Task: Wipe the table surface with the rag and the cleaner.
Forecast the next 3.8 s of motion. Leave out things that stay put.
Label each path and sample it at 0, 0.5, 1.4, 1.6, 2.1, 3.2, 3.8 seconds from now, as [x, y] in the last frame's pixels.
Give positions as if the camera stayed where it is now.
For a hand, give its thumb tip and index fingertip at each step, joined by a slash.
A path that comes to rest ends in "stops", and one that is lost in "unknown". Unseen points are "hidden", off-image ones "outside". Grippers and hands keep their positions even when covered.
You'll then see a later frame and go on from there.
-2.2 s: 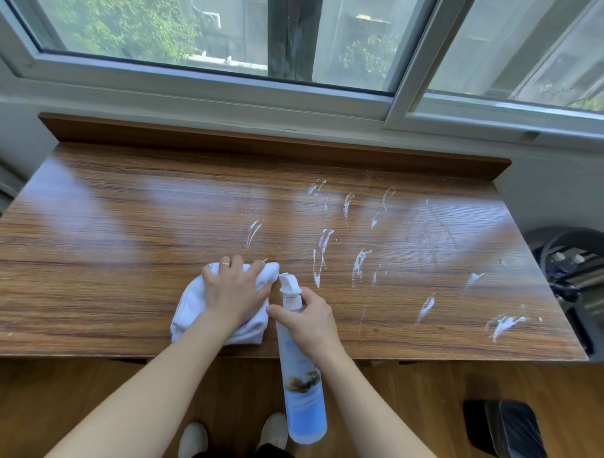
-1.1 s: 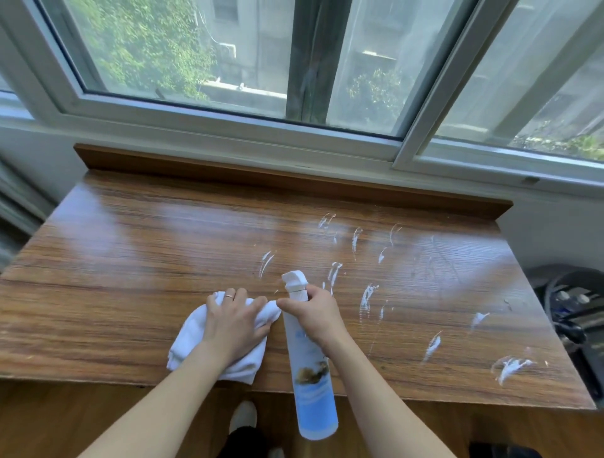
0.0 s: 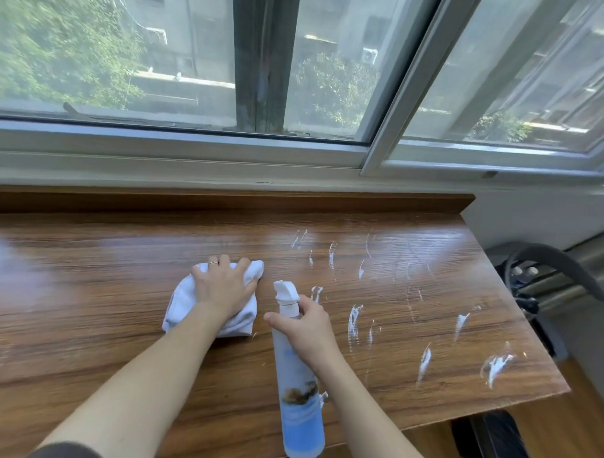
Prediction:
white cloth rag: [212, 299] [216, 353] [220, 340] [220, 351] [218, 297] [207, 368] [217, 313]
spray bottle of blue cleaner: [296, 373] [298, 350] [302, 358] [301, 355] [312, 361] [287, 383] [296, 362]
left hand: [245, 283]/[234, 276] [255, 325]/[240, 320] [259, 311]/[241, 307] [259, 319]/[242, 315] [251, 275]/[238, 267] [259, 343]/[241, 333] [255, 291]/[241, 287]
right hand: [267, 315]/[278, 315] [267, 297]/[284, 302] [270, 304]/[282, 307] [269, 300]/[283, 305] [280, 306]/[298, 311] [250, 326]/[268, 330] [262, 309]/[270, 311]

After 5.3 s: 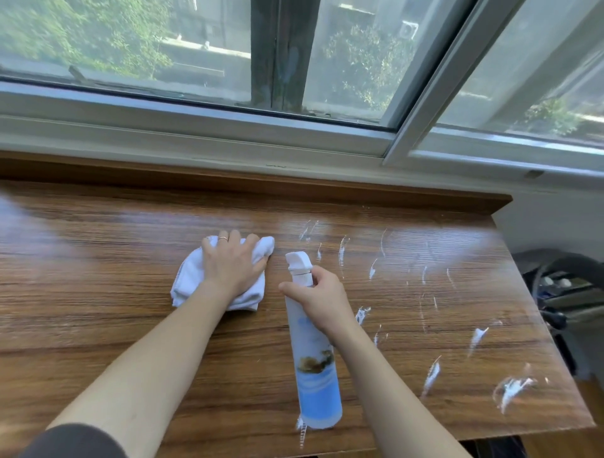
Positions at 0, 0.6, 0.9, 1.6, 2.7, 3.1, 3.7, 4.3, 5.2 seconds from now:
white cloth rag: [221, 274] [219, 314] [224, 268] [225, 282] [237, 235] [236, 257] [242, 229] [235, 283] [254, 269]
spray bottle of blue cleaner: [311, 344] [305, 311] [314, 315] [324, 307] [327, 299] [324, 290] [336, 312] [342, 314] [342, 301]
left hand: [258, 258]/[242, 250] [260, 288]/[245, 283] [260, 247]/[245, 244] [258, 263]/[247, 257] [271, 222]/[258, 215] [273, 236]/[262, 229] [275, 214]/[264, 207] [275, 264]/[261, 258] [295, 250]/[283, 242]
right hand: [281, 284]/[300, 292] [273, 257]/[285, 263] [283, 262]/[297, 267] [294, 254]/[308, 260] [300, 247]/[313, 254] [297, 240]/[308, 246] [310, 258]/[320, 266] [313, 259]/[324, 266] [320, 246]/[323, 256]

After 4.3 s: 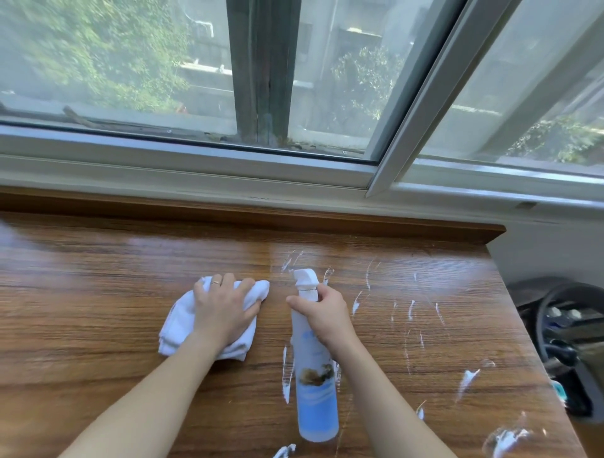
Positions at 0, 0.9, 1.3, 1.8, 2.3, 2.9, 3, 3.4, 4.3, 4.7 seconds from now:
white cloth rag: [211, 318] [233, 302] [250, 266] [250, 298] [253, 291] [255, 283] [254, 293] [257, 282] [257, 293] [263, 266]
spray bottle of blue cleaner: [313, 358] [314, 343] [325, 335] [335, 342] [330, 332] [341, 348] [339, 345] [333, 330] [338, 336] [341, 346]
left hand: [253, 298]/[241, 291] [275, 284]/[265, 274] [283, 249]/[272, 245] [287, 281]/[277, 272] [290, 269]/[279, 264] [291, 269]/[280, 262] [290, 279]/[280, 271] [290, 263]/[280, 257] [296, 277]/[286, 270] [293, 253]/[287, 246]
right hand: [285, 298]/[297, 305] [293, 284]/[299, 292] [302, 280]/[307, 285] [309, 284]/[320, 289] [304, 278]/[312, 285] [312, 291]/[327, 297] [310, 287]/[323, 293] [307, 276]/[316, 284] [312, 281]/[321, 289] [315, 290]/[327, 299]

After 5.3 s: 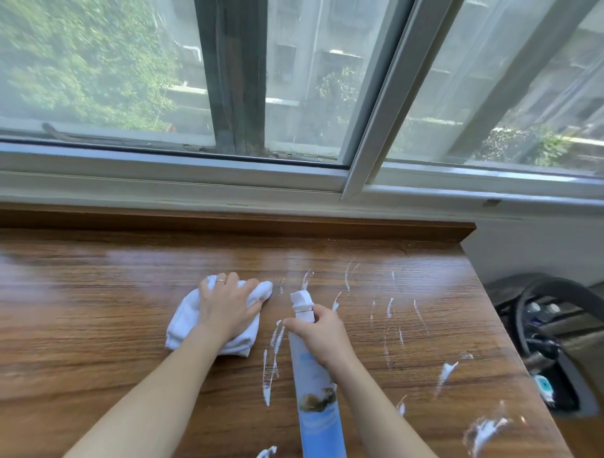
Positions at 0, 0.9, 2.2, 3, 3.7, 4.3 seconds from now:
white cloth rag: [216, 316] [215, 334] [234, 328] [233, 353] [234, 323] [194, 390]
spray bottle of blue cleaner: [315, 383] [312, 404] [321, 398] [317, 427] outside outside
left hand: [255, 300]/[245, 296] [260, 312]/[246, 306] [278, 308]/[263, 302] [282, 338]/[267, 332] [281, 309]/[267, 302] [242, 357]/[226, 348]
right hand: [284, 319]/[295, 327] [283, 334]/[295, 338] [291, 332]/[303, 339] [290, 353]/[299, 359] [293, 384]/[305, 390] [297, 410]/[313, 415]

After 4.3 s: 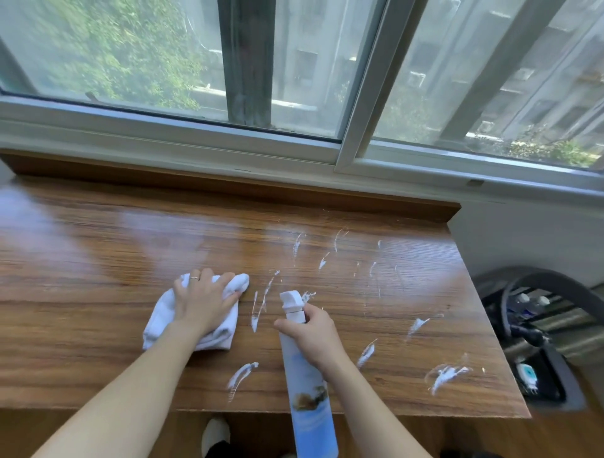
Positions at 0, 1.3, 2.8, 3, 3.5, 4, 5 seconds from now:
white cloth rag: [193, 313] [233, 285] [232, 295] [224, 319] [232, 295] [235, 292] [238, 278]
spray bottle of blue cleaner: [306, 382] [303, 367] [309, 384] [306, 384] [306, 376] [311, 392] [308, 387]
left hand: [235, 291]/[223, 285] [269, 269]/[255, 265] [271, 281]/[257, 277] [265, 301]/[254, 295] [271, 277]/[258, 272] [275, 279]/[262, 276] [272, 261]/[269, 255]
right hand: [275, 321]/[288, 325] [281, 309]/[296, 316] [281, 317]/[298, 329] [277, 318]/[294, 332] [277, 314]/[299, 325] [279, 328]/[295, 337] [279, 326]/[298, 336]

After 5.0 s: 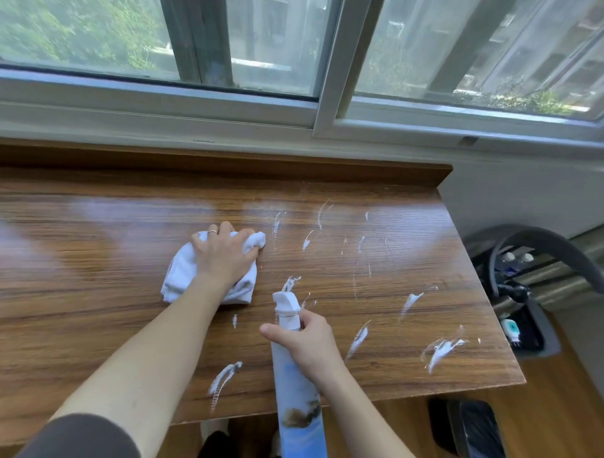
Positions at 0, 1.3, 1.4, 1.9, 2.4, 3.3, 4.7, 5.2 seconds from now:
white cloth rag: [211, 268] [155, 314] [156, 313] [170, 330] [204, 303] [188, 351] [146, 387] [148, 387]
spray bottle of blue cleaner: [297, 391] [278, 446] [272, 450] outside outside outside outside outside
left hand: [249, 246]/[245, 240] [201, 286]/[190, 282] [199, 288]/[191, 281] [221, 301]/[209, 294] [249, 281]/[235, 276] [241, 320]/[228, 312] [204, 363]/[192, 349] [204, 356]/[190, 348]
right hand: [260, 326]/[282, 334] [230, 375]/[256, 382] [227, 375]/[255, 384] [228, 383]/[250, 395] [237, 389]/[254, 387] [228, 383]/[242, 391] [206, 451]/outside outside

